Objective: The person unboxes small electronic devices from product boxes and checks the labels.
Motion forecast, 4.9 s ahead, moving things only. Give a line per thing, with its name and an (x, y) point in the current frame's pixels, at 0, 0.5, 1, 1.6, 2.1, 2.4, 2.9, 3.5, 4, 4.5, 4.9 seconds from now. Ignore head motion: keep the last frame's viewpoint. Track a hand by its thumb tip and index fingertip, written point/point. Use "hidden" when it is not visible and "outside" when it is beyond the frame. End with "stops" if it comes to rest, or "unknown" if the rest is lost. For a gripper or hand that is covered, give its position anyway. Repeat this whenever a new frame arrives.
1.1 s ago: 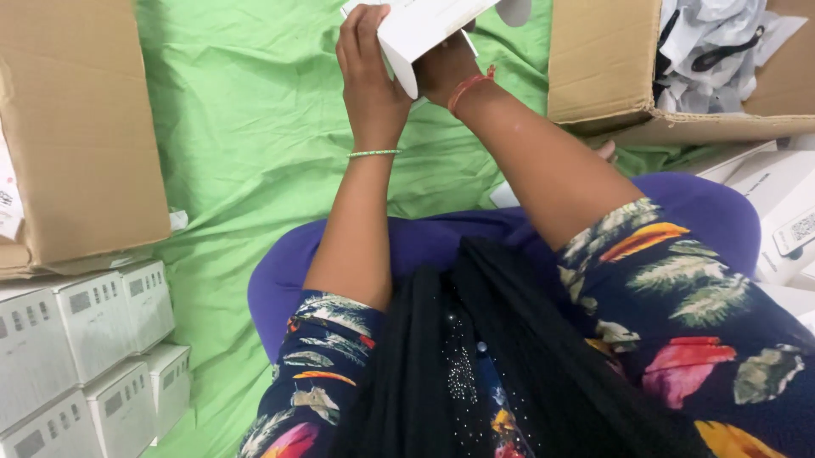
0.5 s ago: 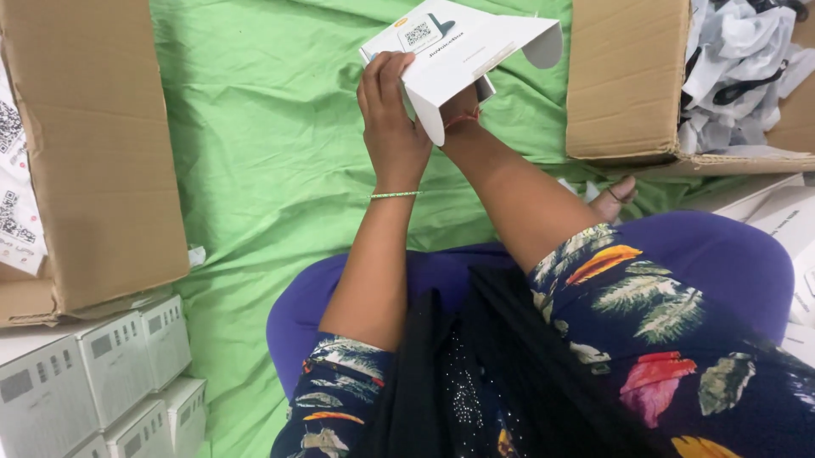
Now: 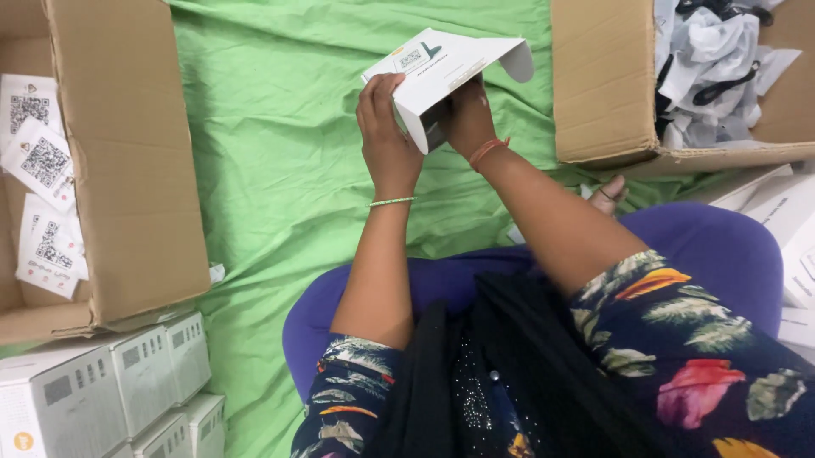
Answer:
white product box with QR code picture: (430, 74) (438, 80) (426, 81) (447, 86) (505, 88) (505, 88) (439, 115) (427, 103) (444, 113) (447, 108) (448, 105)
black cable with plastic wrapper: hidden hidden hidden (508, 118) (603, 7) (712, 6) (725, 45) stops
left hand: (407, 120)/(398, 75) (412, 119)/(402, 78) (410, 115)/(396, 74) (422, 118)/(413, 63) (542, 88)/(540, 36) (682, 51)/(690, 13) (410, 150)/(380, 119) (404, 127)/(360, 110) (392, 109)/(382, 106) stops
right hand: (435, 101)/(431, 81) (412, 115)/(418, 97) (397, 119)/(394, 94) (519, 128)/(528, 109) (589, 19)/(597, 10) outside (468, 112)/(480, 53) (459, 125)/(462, 70) (488, 56)/(480, 75) (488, 57)/(473, 46) (486, 62)/(472, 52)

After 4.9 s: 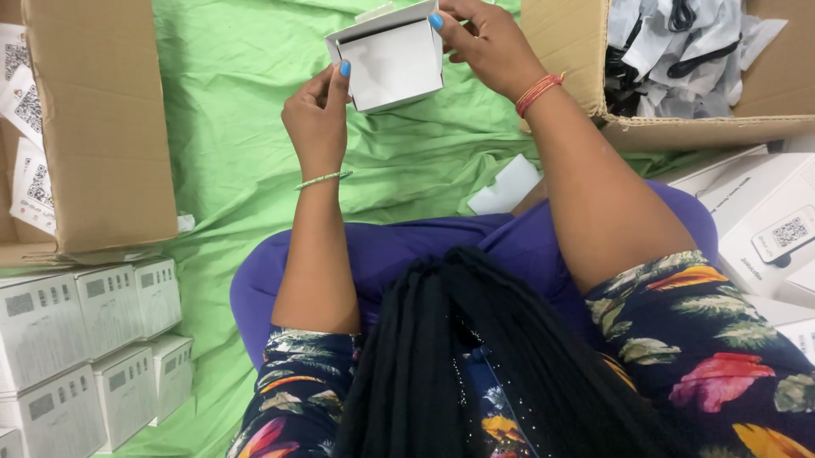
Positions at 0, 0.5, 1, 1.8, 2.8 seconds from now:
white product box with QR code picture: (388, 59) (394, 60) (394, 57) (371, 61) outside
left hand: (345, 66)/(338, 65) (357, 81)/(347, 65) (364, 81)/(350, 64) (355, 93)/(324, 70) outside
right hand: (436, 20)/(428, 12) (440, 62)/(427, 17) (436, 63)/(447, 13) (405, 102)/(414, 34) outside

